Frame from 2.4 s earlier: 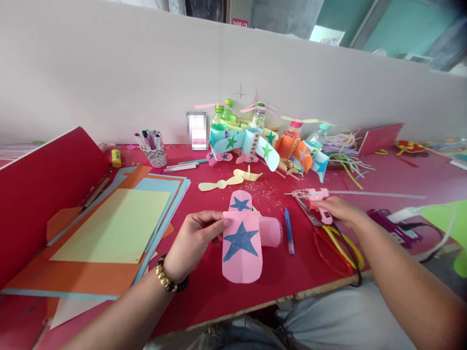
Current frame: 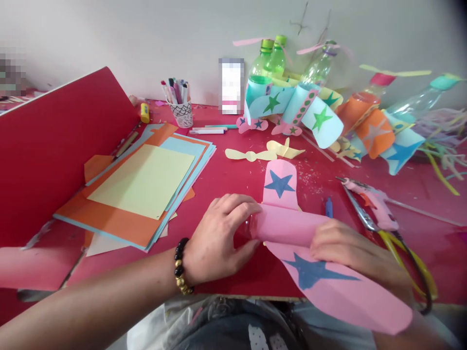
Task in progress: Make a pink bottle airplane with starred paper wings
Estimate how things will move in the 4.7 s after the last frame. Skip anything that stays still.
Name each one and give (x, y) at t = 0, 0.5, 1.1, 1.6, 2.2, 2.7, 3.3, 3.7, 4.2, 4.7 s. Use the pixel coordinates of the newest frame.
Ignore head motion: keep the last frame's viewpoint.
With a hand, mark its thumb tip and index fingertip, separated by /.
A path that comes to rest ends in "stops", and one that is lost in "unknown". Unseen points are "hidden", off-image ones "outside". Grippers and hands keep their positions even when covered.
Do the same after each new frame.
pink paper wing with blue star: (332, 282) (317, 281) (312, 279) (309, 274) (307, 272) (305, 271) (304, 266) (302, 270) (303, 260) (296, 240)
left hand: (256, 238)/(264, 214) (265, 244)/(262, 216) (266, 245)/(262, 217) (265, 241)/(261, 217) (257, 236)/(260, 224) (259, 236)/(261, 223) (259, 235)/(261, 223) (257, 235)/(260, 222) stops
right hand: (331, 265)/(317, 262) (328, 263)/(311, 263) (322, 258)/(311, 263) (320, 256)/(309, 260) (322, 252)/(312, 260) (323, 254)/(310, 258) (327, 252)/(313, 254) (327, 249)/(315, 254) (324, 246)/(317, 252) (312, 239)/(316, 251)

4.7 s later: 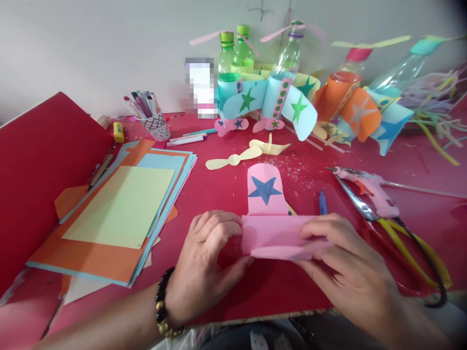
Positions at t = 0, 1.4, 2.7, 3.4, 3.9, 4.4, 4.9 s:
pink paper wing with blue star: (286, 253) (279, 242) (286, 302) (272, 316) (231, 244) (220, 242) (226, 211)
pink paper-wrapped bottle airplane body: (276, 231) (276, 234) (283, 242) (281, 247) (277, 248) (275, 254) (280, 254)
left hand: (244, 250)/(245, 237) (264, 256)/(251, 232) (238, 260)/(257, 232) (242, 248)/(256, 230) (197, 200)/(192, 178) (263, 261)/(258, 242) (252, 228)/(252, 223)
right hand: (303, 249)/(307, 264) (283, 253)/(300, 253) (314, 266)/(307, 275) (314, 278)/(308, 280) (298, 279)/(299, 240) (283, 301)/(291, 261) (313, 313)/(310, 256)

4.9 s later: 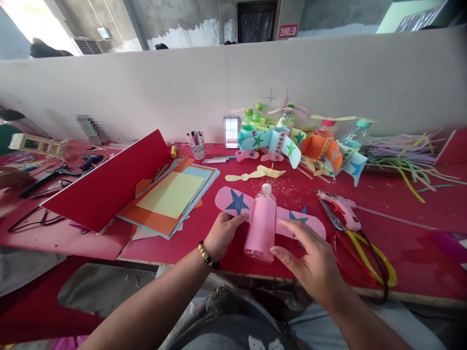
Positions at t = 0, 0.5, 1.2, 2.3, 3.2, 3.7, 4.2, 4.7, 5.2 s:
pink paper wing with blue star: (235, 202) (237, 198) (239, 220) (224, 216) (215, 214) stops
pink paper-wrapped bottle airplane body: (262, 226) (265, 205) (266, 215) (262, 215) (253, 219) (247, 225) stops
left hand: (248, 211)/(250, 213) (265, 240)/(270, 223) (262, 230)/(258, 206) (262, 239)/(259, 207) (250, 253)/(254, 227) (250, 259)/(259, 243) (247, 263)/(259, 247) stops
right hand: (271, 246)/(277, 224) (259, 244)/(267, 211) (265, 242)/(280, 210) (264, 240)/(272, 207) (290, 224)/(280, 221) (279, 222)/(269, 212) (274, 225)/(265, 209) (272, 232)/(261, 217) (273, 230)/(262, 213)

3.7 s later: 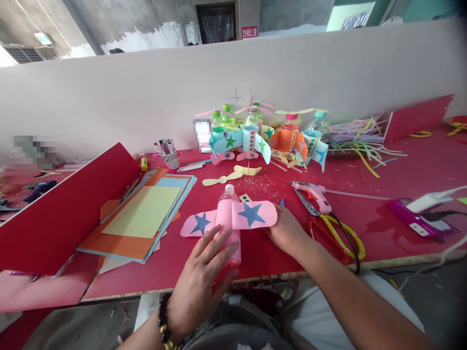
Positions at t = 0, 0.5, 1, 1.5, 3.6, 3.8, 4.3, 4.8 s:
pink hot glue gun: (316, 194) (316, 194) (316, 194) (316, 194) hidden (315, 195) (296, 211) (295, 213)
yellow paper strip with blue dots: (246, 198) (246, 198) (241, 198) hidden (237, 190) (236, 190) (238, 194) (238, 195)
left hand: (232, 266)/(238, 247) (229, 271)/(239, 251) (229, 270)/(238, 251) (229, 271)/(240, 252) (236, 190)/(234, 196) (236, 191)/(233, 198) (237, 196)/(236, 203) (239, 201)/(238, 207)
right hand: (259, 220)/(249, 212) (254, 224)/(244, 210) (254, 231)/(241, 218) (254, 229)/(241, 215) unknown

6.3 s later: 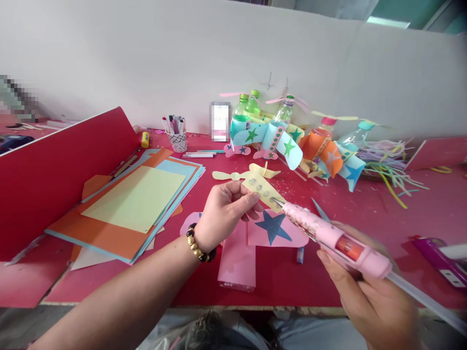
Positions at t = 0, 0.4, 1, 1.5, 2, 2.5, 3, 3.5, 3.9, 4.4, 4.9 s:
pink hot glue gun: (336, 240) (336, 239) (334, 235) (336, 222) (354, 202) (334, 216) hidden hidden hidden (341, 219) (341, 219)
yellow paper strip with blue dots: (263, 190) (262, 187) (259, 185) (261, 186) (263, 187) (265, 189) (270, 191) (273, 193) (269, 199) (250, 208) (229, 229)
left hand: (262, 194)/(256, 206) (258, 191)/(253, 202) (256, 187)/(251, 199) (255, 187)/(251, 200) (256, 190)/(253, 202) (259, 192)/(254, 202) (262, 191)/(255, 203) (261, 191)/(259, 203) (234, 173)/(234, 174) (226, 180)/(212, 199) (207, 216)/(189, 235)
right hand: (325, 255)/(329, 229) (327, 255)/(330, 231) (327, 251)/(329, 229) (328, 241)/(328, 226) (350, 213)/(353, 219) (340, 216)/(345, 219) (307, 212)/(302, 206) (305, 205)/(302, 208) (302, 210)/(300, 218) (283, 225)/(282, 237) (257, 249)/(251, 256)

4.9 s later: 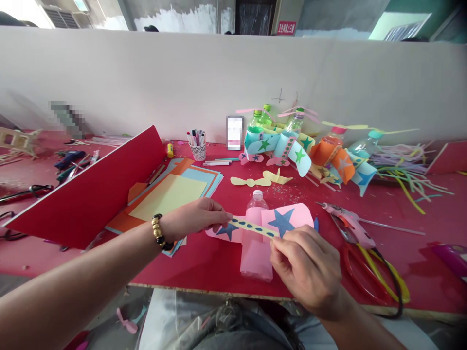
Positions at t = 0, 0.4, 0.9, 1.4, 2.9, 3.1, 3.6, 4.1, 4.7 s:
yellow paper strip with blue dots: (253, 227) (244, 222) (249, 217) (253, 224) (265, 224) stops
left hand: (236, 217)/(221, 232) (226, 212)/(215, 222) (234, 208)/(224, 217) (243, 209)/(228, 213) unknown
right hand: (277, 245)/(273, 249) (265, 256)/(258, 254) (272, 236)/(271, 235) (264, 244)/(268, 253) (279, 257)/(275, 254) (279, 260)/(271, 248) (274, 262)/(267, 239) (260, 272)/(263, 245) (258, 270)/(267, 242)

